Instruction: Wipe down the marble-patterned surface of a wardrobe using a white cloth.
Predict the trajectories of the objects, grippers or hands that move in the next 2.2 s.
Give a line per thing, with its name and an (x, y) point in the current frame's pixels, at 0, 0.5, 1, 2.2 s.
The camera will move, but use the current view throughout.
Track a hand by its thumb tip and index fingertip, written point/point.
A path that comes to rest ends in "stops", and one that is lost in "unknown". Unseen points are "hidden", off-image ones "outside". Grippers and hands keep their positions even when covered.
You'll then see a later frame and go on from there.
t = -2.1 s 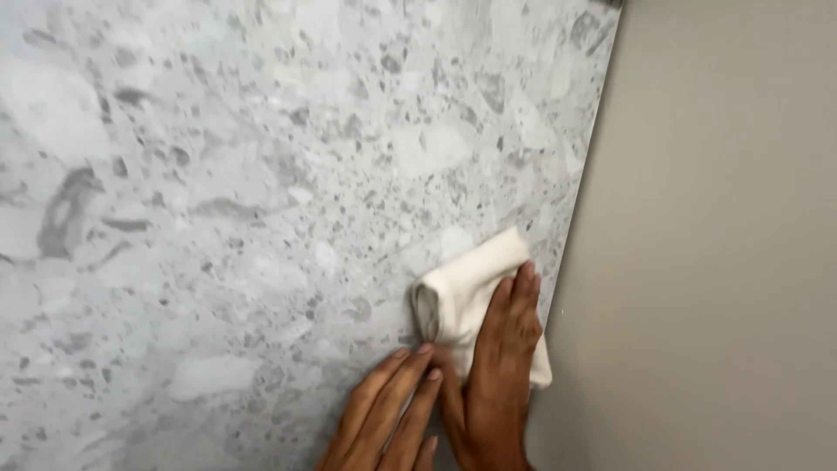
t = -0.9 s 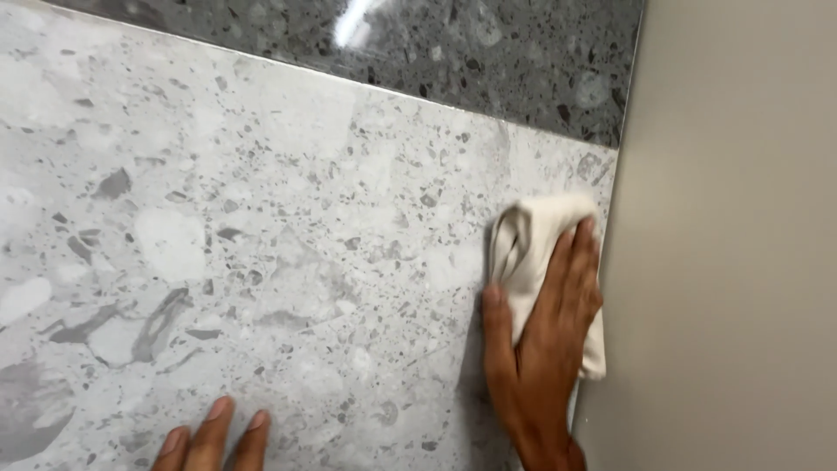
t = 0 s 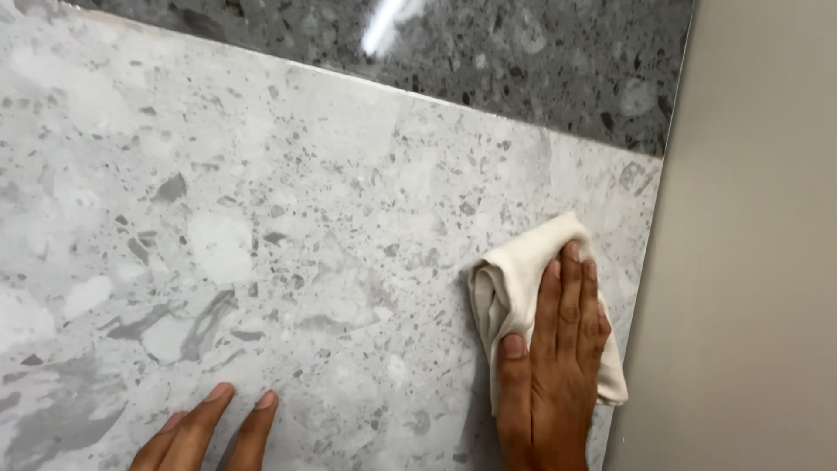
folded white cloth: (547, 311) (516, 312) (491, 301) (315, 357)
left hand: (275, 450)/(266, 407) outside/(239, 419) outside/(204, 414) outside/(167, 403)
right hand: (525, 325)/(566, 257) (463, 304)/(534, 227) (422, 305)/(514, 227) (271, 457)/(339, 372)

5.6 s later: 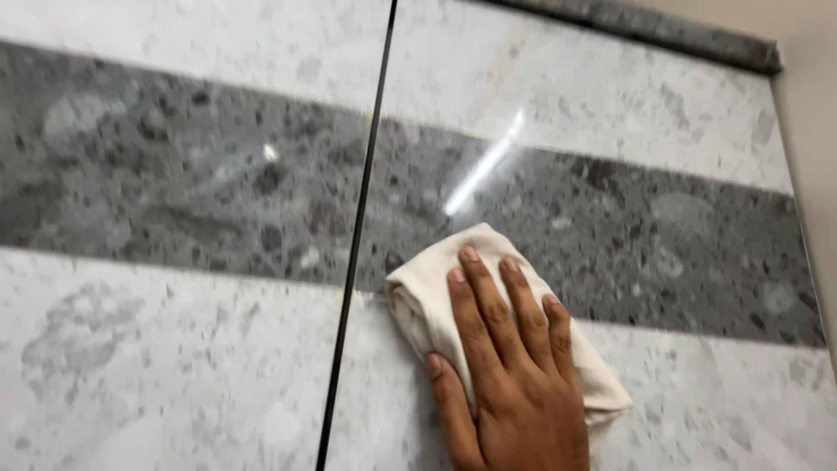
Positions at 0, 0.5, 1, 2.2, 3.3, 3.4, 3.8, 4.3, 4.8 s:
folded white cloth: (500, 334) (490, 282) (467, 261) (512, 259) (477, 218) (477, 197) (493, 211) (546, 211) (619, 220)
right hand: (435, 357)/(457, 275) (429, 280)/(468, 208) (409, 282)/(427, 198) (450, 278)/(468, 196) (421, 250)/(416, 170) (421, 217)/(422, 144) (428, 231)/(437, 147) (492, 233)/(501, 150) (562, 242)/(564, 163)

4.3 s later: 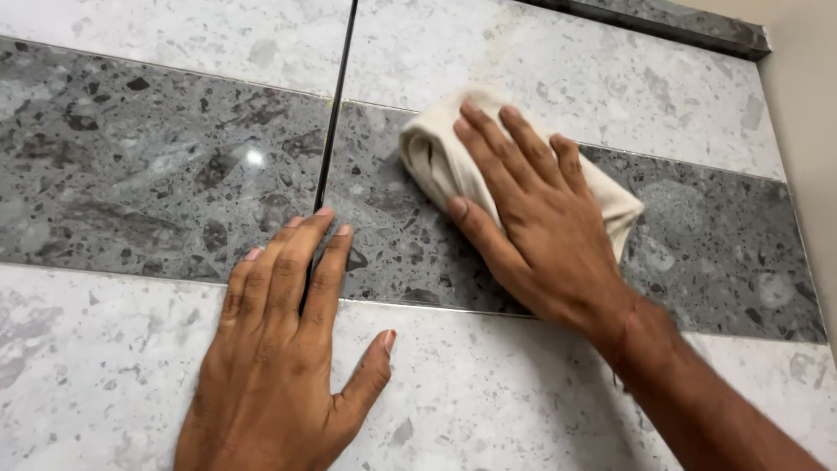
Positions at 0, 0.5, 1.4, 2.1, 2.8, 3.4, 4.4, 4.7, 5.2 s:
folded white cloth: (517, 183) (591, 192) (691, 193) (725, 219) (739, 235) (770, 285) (767, 388) (757, 404) (801, 438)
left hand: (387, 333)/(334, 229) (360, 328)/(316, 231) (349, 331)/(312, 236) (350, 330)/(315, 237) (341, 336)/(311, 245) (340, 327)/(316, 236) (349, 325)/(337, 233) unknown
right hand: (461, 207)/(470, 124) (534, 216)/(535, 136) (634, 195)/(662, 133) (667, 191)/(713, 142) (679, 218)/(730, 160) (704, 261)/(766, 214) (703, 396)/(742, 316) (686, 400)/(745, 332) (719, 410)/(791, 353)

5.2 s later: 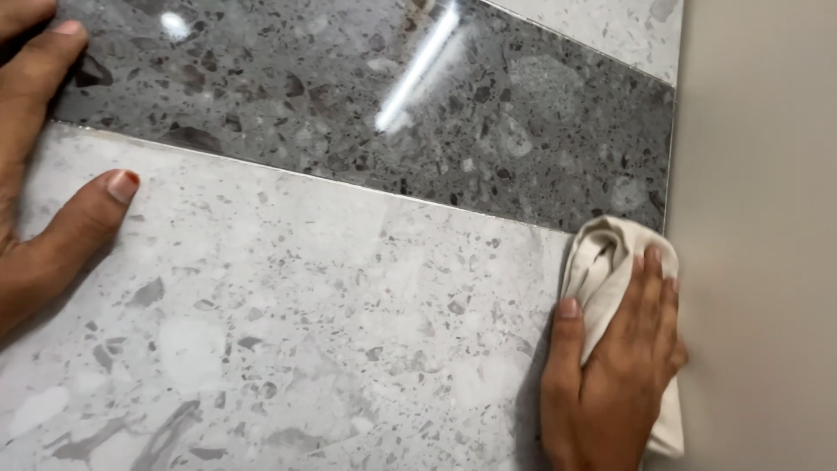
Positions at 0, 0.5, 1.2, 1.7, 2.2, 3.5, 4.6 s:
folded white cloth: (623, 334) (593, 368) (656, 336) (640, 346) (524, 326) (357, 276) (197, 247)
left hand: (113, 172)/(69, 36) (105, 174)/(60, 26) (161, 165)/(90, 3) (179, 173)/(97, 17) (181, 207)/(107, 62) (177, 234)/(126, 114) (257, 277)/(234, 153)
right hand: (562, 308)/(638, 260) (534, 344)/(617, 302) (601, 319)/(678, 277) (594, 323)/(673, 279) (465, 318)/(540, 255) (281, 260)/(365, 192) (348, 268)/(360, 190)

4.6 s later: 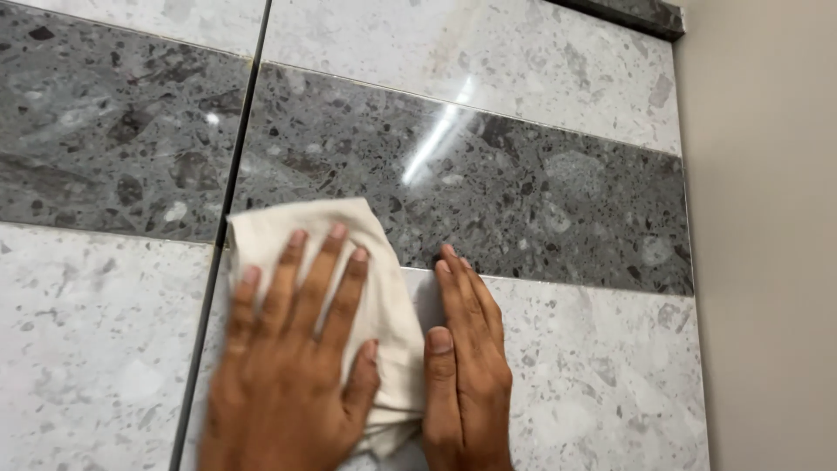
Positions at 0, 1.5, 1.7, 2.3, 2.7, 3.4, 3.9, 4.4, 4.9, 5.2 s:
folded white cloth: (330, 321) (125, 322) (101, 339) (61, 313) (1, 285) outside outside outside outside outside
left hand: (372, 340)/(351, 247) (180, 377)/(142, 283) (134, 367)/(103, 277) (134, 346)/(66, 224) (71, 323)/(10, 193) outside outside outside outside outside
right hand: (439, 328)/(440, 264) (382, 352)/(409, 283) (379, 350)/(406, 280) (272, 329)/(296, 247) (120, 216)/(136, 136) (43, 204)/(69, 122) (47, 216)/(74, 127) (5, 218)/(41, 143) outside outside

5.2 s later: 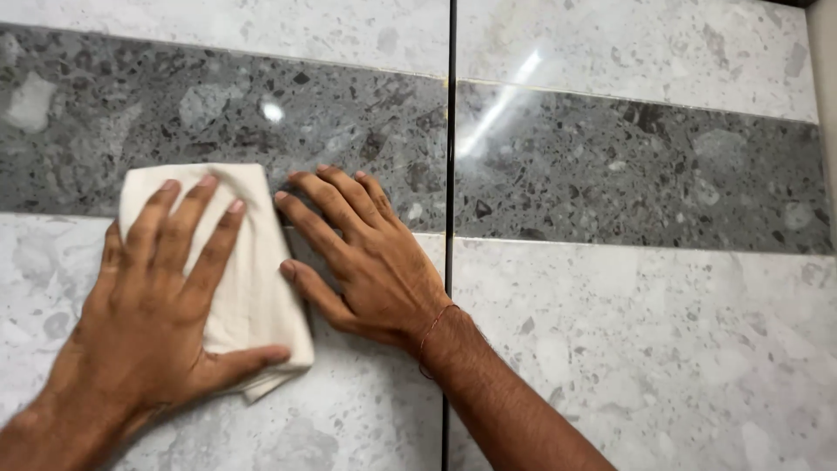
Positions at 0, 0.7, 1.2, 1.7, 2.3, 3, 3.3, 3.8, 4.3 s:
folded white cloth: (214, 277) (181, 283) (163, 273) (119, 255) (123, 236) (105, 219) (76, 233) (48, 314) (85, 365)
left hand: (278, 351)/(230, 208) (242, 366)/(201, 210) (246, 343)/(184, 208) (178, 310)/(88, 173) (64, 324)/(46, 209) outside outside outside outside
right hand: (283, 269)/(282, 194) (260, 287)/(281, 207) (222, 312)/(232, 231) (153, 272)/(173, 183) (72, 266)/(133, 172) (34, 271)/(81, 160) (13, 277)/(44, 175) (20, 367)/(25, 261) (39, 409)/(69, 302)

